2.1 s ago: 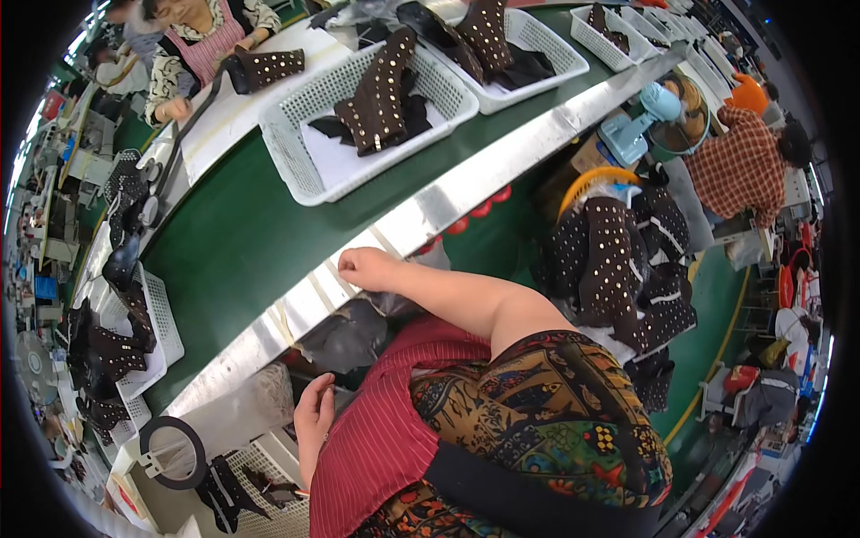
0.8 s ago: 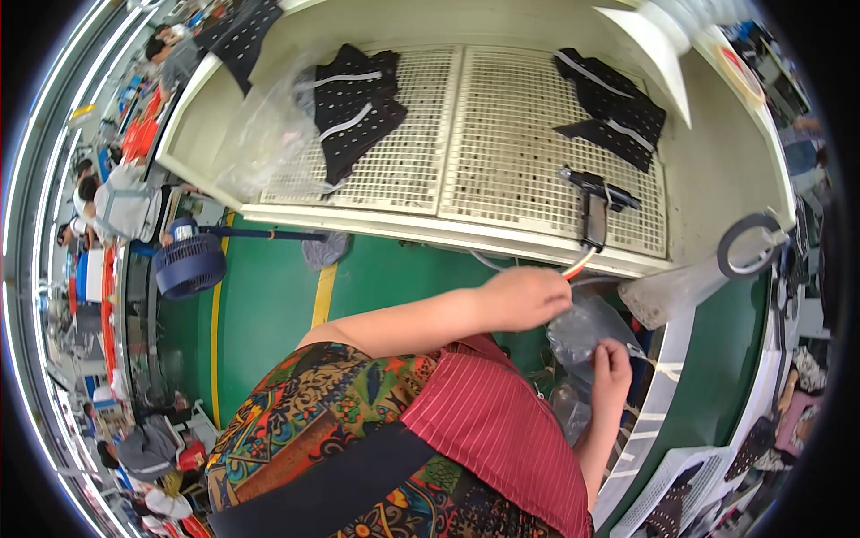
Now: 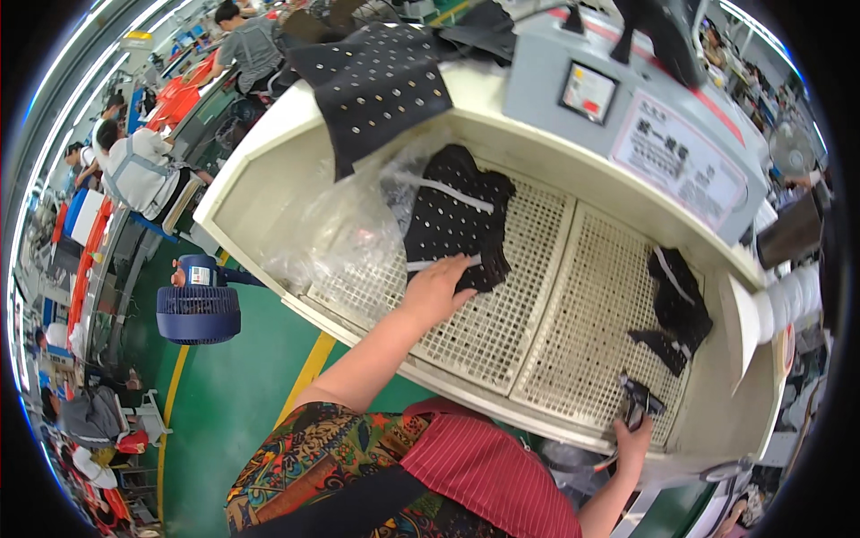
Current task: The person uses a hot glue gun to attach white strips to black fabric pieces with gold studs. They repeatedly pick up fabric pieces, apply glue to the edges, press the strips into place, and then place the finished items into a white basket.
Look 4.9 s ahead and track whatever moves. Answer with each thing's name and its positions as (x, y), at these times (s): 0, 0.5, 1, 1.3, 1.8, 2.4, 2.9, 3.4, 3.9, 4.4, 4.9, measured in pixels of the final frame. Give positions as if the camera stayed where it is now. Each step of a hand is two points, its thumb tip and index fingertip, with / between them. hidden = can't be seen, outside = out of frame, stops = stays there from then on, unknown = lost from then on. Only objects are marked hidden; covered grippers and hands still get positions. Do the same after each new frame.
black glue spray gun: (640, 398) (639, 396) (640, 397) (642, 395) (639, 392) (650, 391) (636, 274) (650, 290) (668, 320) (654, 360) (634, 415)
black studded fabric piece with white strips: (457, 222) (460, 244) (509, 280) (529, 316) (531, 332) (559, 322) (560, 319) (565, 313) (564, 316) stops
left hand: (469, 292)/(467, 259) (420, 225)/(424, 226) (539, 300)/(538, 296) (571, 380)/(557, 377) (555, 285)/(560, 276) (534, 284)/(542, 251) (527, 265)/(526, 248) (530, 305)/(530, 286) (534, 352)/(519, 337) (522, 409)/(495, 399) (520, 412)/(512, 389)
right hand: (619, 423)/(641, 414) (618, 423)/(629, 415) (616, 422)/(628, 415) (619, 419)/(627, 412) (617, 415)/(623, 410) (631, 422)/(631, 411) (616, 306)/(626, 290) (634, 321)/(644, 305) (647, 347)/(660, 333) (635, 390)/(648, 376) (615, 448)/(627, 433)

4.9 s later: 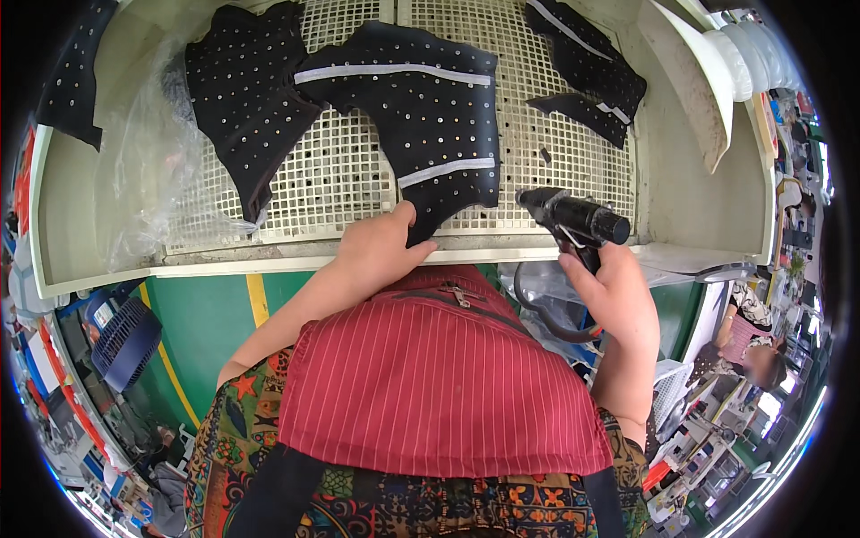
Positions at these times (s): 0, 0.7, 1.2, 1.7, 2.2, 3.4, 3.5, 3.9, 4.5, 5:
black glue spray gun: (572, 218) (586, 186) (582, 181) (584, 190) (546, 204) (563, 214) (570, 200) (576, 197) (558, 180) (579, 182)
black studded fabric piece with white strips: (430, 118) (427, 109) (435, 112) (436, 111) (435, 105) (432, 107) (431, 103) (425, 73) (87, 273) hidden
left hand: (428, 248)/(407, 223) (377, 203)/(383, 188) (401, 159)/(378, 136) (426, 98)/(416, 82) (402, 114)/(382, 105) (416, 117)/(396, 109) (431, 116)/(411, 114) (356, 38)/(381, 29) (78, 372)/(59, 330) unknown
right hand: (568, 262)/(577, 237) (569, 229)/(574, 213) (560, 230)/(562, 194) (561, 237)/(565, 198) (518, 250)/(518, 209) (551, 257)/(552, 230) (557, 239)/(558, 218) (570, 220)/(573, 222) (559, 203)/(554, 171) (398, 210)/(406, 175)

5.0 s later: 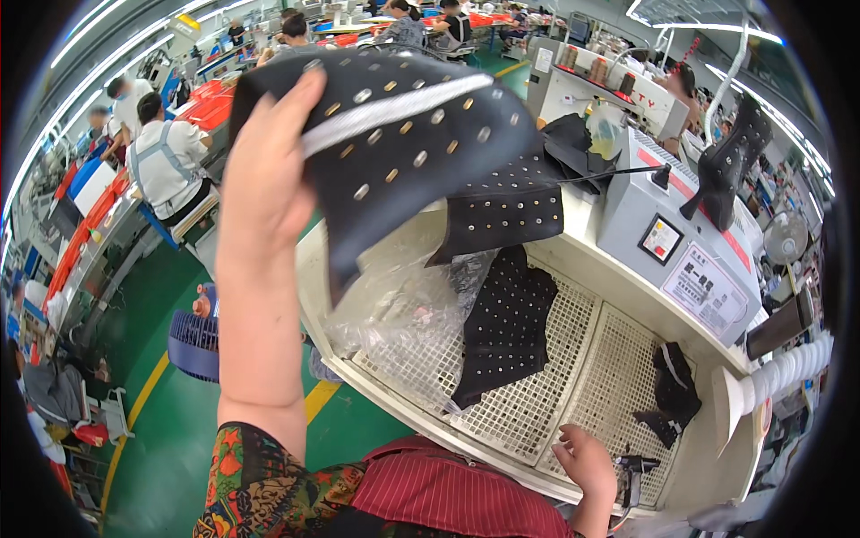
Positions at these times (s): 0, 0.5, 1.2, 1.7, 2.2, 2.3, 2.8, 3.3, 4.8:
black studded fabric piece with white strips: (383, 141) (509, 165) (484, 185) stops
black studded fabric piece without white strips: (508, 323) (508, 323) (508, 323) (508, 323) (525, 321) (522, 312) (591, 358) (571, 365) (586, 394)
left hand: (307, 77)/(323, 74) (484, 109)/(508, 119) (503, 355)/(510, 342) (509, 372)/(513, 334) (504, 359)/(504, 350) (493, 338)/(490, 337) (567, 368)/(564, 369) (567, 418)/(563, 417) (554, 341)/(557, 321)
right hand: (555, 450)/(566, 432) (558, 472)/(571, 456) (575, 473)/(584, 454) (620, 492)/(629, 479) (630, 491)/(637, 483) (632, 489)/(638, 480) (623, 408)/(601, 407) (586, 356)/(591, 345) (623, 475)/(615, 467)

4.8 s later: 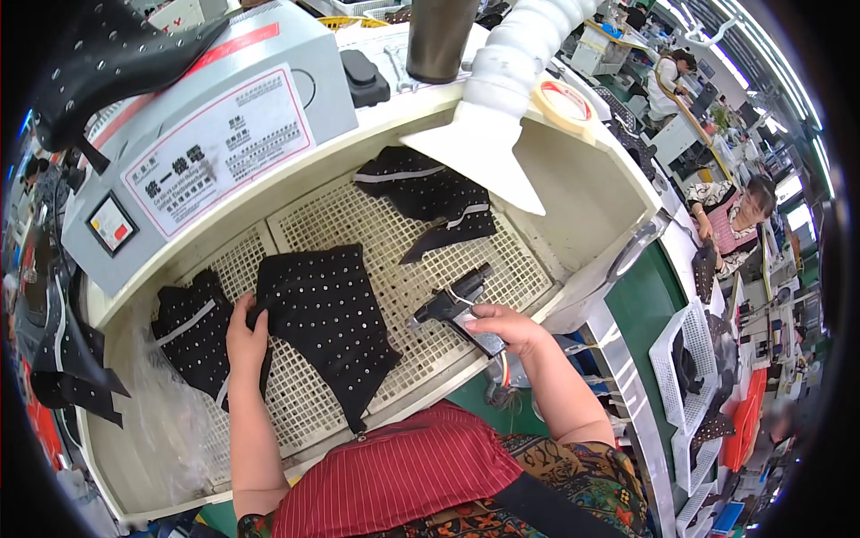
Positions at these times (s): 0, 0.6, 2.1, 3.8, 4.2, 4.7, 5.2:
black glue spray gun: (453, 303) (342, 234) (411, 255) (402, 290) (428, 358) (396, 402) (377, 395)
left hand: (260, 314)/(246, 296) (266, 314)/(264, 303) (359, 398)/(333, 386) (325, 380)/(307, 343) (322, 385)/(310, 358) (304, 397)/(296, 379) (275, 400)/(269, 385)
right hand: (464, 325)/(457, 314) (351, 273)/(354, 254) (421, 291)/(419, 260) (421, 324)/(425, 298) (443, 383)/(446, 358) (414, 426)/(411, 401) (399, 418)/(395, 397)

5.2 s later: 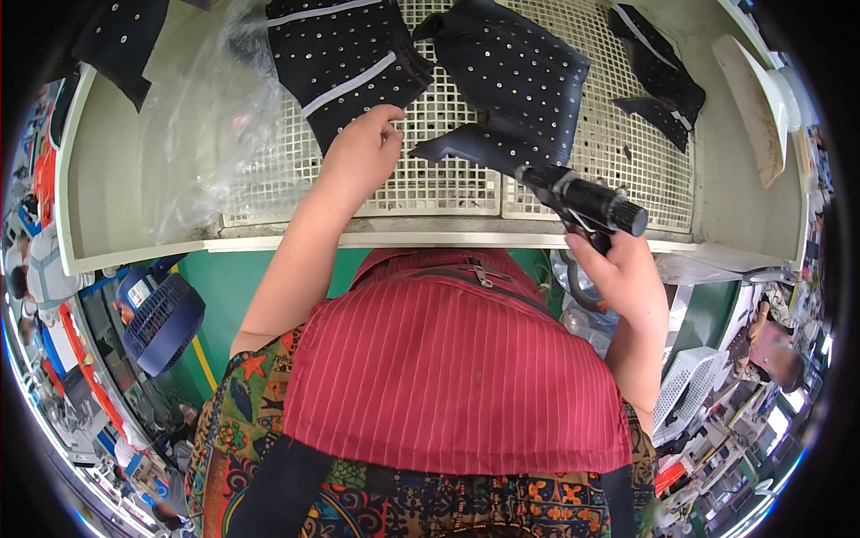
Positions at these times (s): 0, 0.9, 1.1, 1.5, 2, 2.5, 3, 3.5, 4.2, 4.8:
black glue spray gun: (582, 200) (639, 187) (651, 182) (664, 184) stops
black studded fabric piece without white strips: (511, 83) (526, 66) (535, 59) (542, 78) (617, 50) (647, 108) (681, 86) stops
black studded fabric piece with white strips: (343, 56) (343, 56) (343, 56) (343, 56) (343, 56) (343, 56) (343, 56) (343, 56) (330, 28) (422, 71)
left hand: (397, 137)/(399, 117) (485, 108)/(481, 95) (489, 76)/(486, 66) (504, 128)/(509, 110) (580, 104)/(591, 61) (498, 105)/(495, 58) (327, 88)/(304, 70) (395, 87)/(374, 56) (344, 75)/(343, 70) (501, 169)/(518, 139)
right hand: (574, 242)/(577, 215) (640, 210)/(636, 209) (664, 197)/(672, 193) (582, 52)/(546, 71) (642, 37)/(644, 22) (677, 93)/(685, 89) (674, 131)/(681, 123) (612, 137)/(608, 123) (484, 130)/(478, 117) (482, 39)/(478, 22)

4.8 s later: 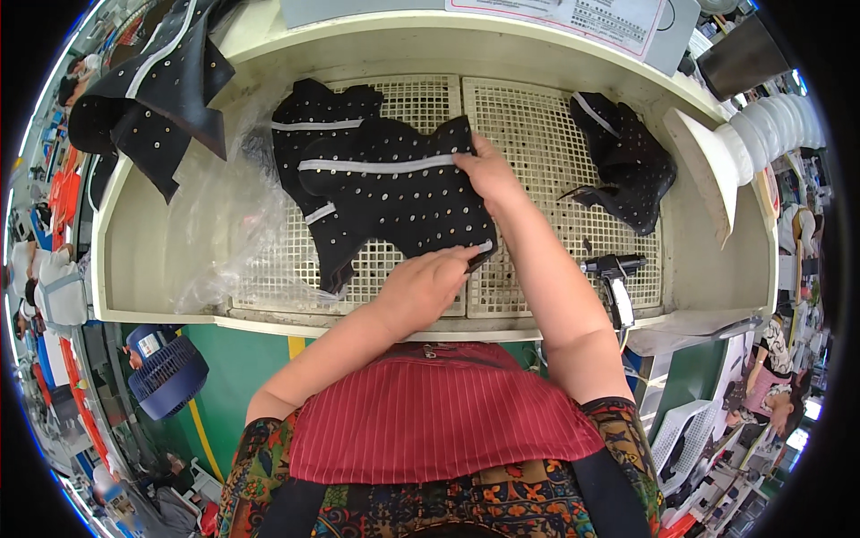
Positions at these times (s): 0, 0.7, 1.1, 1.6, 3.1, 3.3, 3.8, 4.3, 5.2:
black glue spray gun: (611, 270) (608, 270) (610, 268) (587, 174) (577, 179) (582, 212) (594, 262) (574, 183) (577, 312)
black studded fabric piece with white strips: (403, 188) (463, 199) (471, 204) (480, 202) (472, 204) (473, 204) (474, 200) stops
left hand: (464, 278)/(478, 251) (414, 152)/(414, 129) (410, 167)/(411, 148) (414, 173)/(419, 158) (459, 306)/(439, 285) (456, 307)/(444, 294) (460, 279)/(445, 257) (444, 266)/(443, 245) (414, 290)/(416, 270)
right hand: (456, 155)/(455, 135) (619, 270)/(630, 255) (608, 290)/(605, 287) (578, 214)/(575, 197) (575, 212)/(585, 188) (579, 245)/(591, 221) (588, 297)/(600, 271) (570, 218)/(585, 197) (568, 347)/(580, 329)

